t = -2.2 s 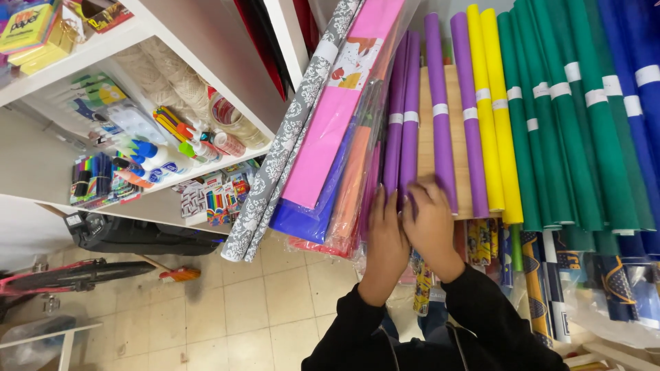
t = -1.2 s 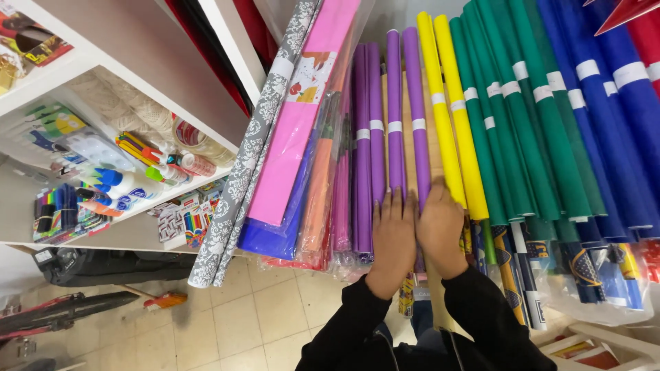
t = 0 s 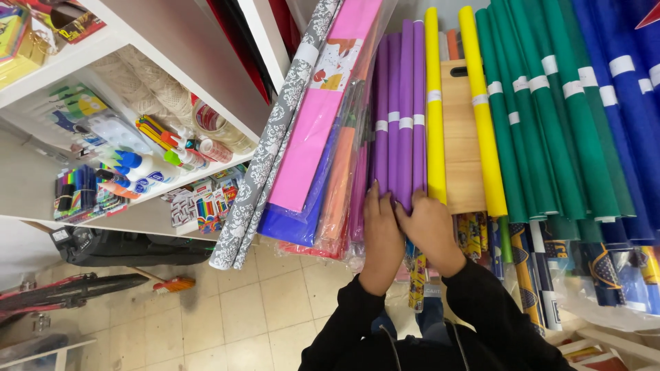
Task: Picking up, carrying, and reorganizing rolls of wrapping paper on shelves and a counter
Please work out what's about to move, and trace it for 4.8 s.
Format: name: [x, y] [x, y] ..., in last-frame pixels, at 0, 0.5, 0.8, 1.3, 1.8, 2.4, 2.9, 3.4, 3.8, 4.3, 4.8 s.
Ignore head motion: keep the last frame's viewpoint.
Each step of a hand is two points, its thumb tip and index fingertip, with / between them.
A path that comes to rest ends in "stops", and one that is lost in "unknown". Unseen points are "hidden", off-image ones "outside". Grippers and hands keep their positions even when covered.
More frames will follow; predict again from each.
purple paper roll: [394, 124] [393, 123] [395, 123] [396, 115] [397, 114] [395, 112] [395, 113] [395, 112] [396, 112] [397, 112] [392, 108]
purple paper roll: [406, 123] [406, 121] [408, 122] [409, 123] [412, 121] [408, 117] [409, 118] [409, 118] [392, 121] [385, 120] [382, 117]
purple paper roll: [419, 120] [418, 119] [422, 120] [424, 123] [426, 121] [422, 116] [423, 116] [423, 113] [403, 115] [409, 115] [400, 111]
left hand: [394, 210]/[391, 195] [395, 226]/[389, 190] [390, 243]/[392, 197] [399, 235]/[393, 191] [397, 220]/[396, 184] [404, 219]/[394, 190] [395, 226]/[391, 195] [396, 231]/[389, 195] [397, 229]/[389, 192] [394, 227]/[386, 187] [392, 209]/[391, 189]
right hand: [396, 204]/[414, 206] [402, 206]/[407, 175] [404, 227]/[396, 192] [404, 226]/[401, 199] [409, 223]/[412, 209] [409, 217]/[407, 203] [402, 224]/[400, 195] [407, 196]/[417, 175] [402, 209]/[410, 188] [396, 201]/[389, 170] [398, 201]/[388, 184]

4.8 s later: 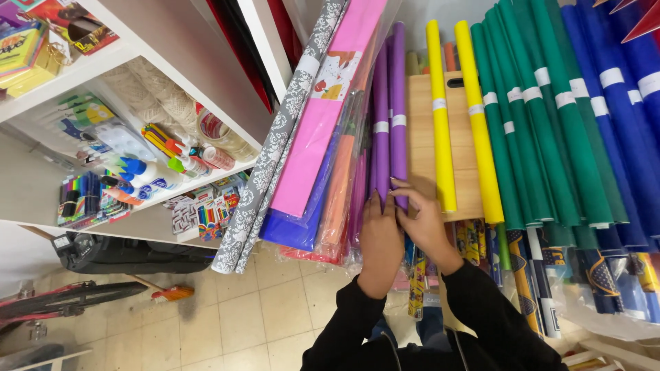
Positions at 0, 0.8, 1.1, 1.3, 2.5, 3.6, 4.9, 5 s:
purple paper roll: [399, 121] [387, 121] [387, 121] [387, 120] [391, 118] [385, 119] stops
left hand: [392, 216]/[390, 196] [380, 214]/[379, 192] [381, 210]/[378, 185] [384, 211]/[380, 183] [393, 217]/[396, 188] [476, 294]/[489, 275] [456, 285]/[465, 265] [453, 279]/[466, 260]
right hand: [398, 209]/[388, 192] [391, 211]/[377, 185] [393, 212]/[377, 185] [397, 215]/[380, 186] [408, 218]/[397, 188] [475, 305]/[483, 278] [458, 289]/[461, 263] [454, 288]/[460, 258]

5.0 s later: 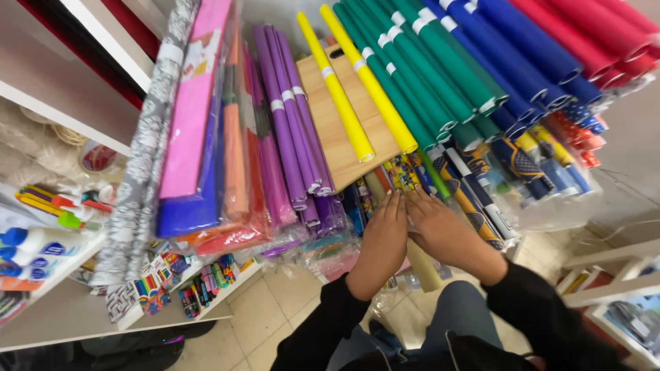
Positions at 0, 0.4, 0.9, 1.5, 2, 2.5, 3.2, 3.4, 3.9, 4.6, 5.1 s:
left hand: [401, 220]/[404, 195] [410, 221]/[420, 198] [418, 216]/[423, 196] [435, 214]/[438, 200] [436, 215]/[438, 195] [434, 214]/[437, 193] [434, 216]/[435, 193] [433, 218]/[438, 198] [433, 221]/[430, 196] [427, 190]/[431, 143] [425, 237]/[417, 181]
right hand: [410, 234]/[403, 201] [428, 235]/[416, 208] [440, 229]/[420, 202] [447, 235]/[431, 211] [441, 230]/[427, 214] [443, 226]/[428, 207] [449, 208]/[434, 194] [451, 214]/[437, 195] [441, 226]/[429, 201] [432, 186]/[415, 150] [414, 239]/[412, 185]

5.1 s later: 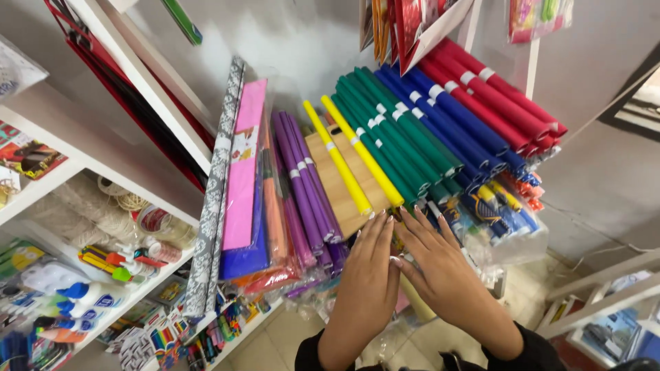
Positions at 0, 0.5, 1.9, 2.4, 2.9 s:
left hand: [400, 257]/[392, 219] [360, 273]/[337, 228] [386, 275]/[373, 217] [428, 299]/[406, 228] [445, 328]/[421, 242]
right hand: [395, 262]/[391, 223] [430, 262]/[434, 215] [438, 278]/[419, 216] [433, 297]/[423, 243] [421, 299]/[419, 249]

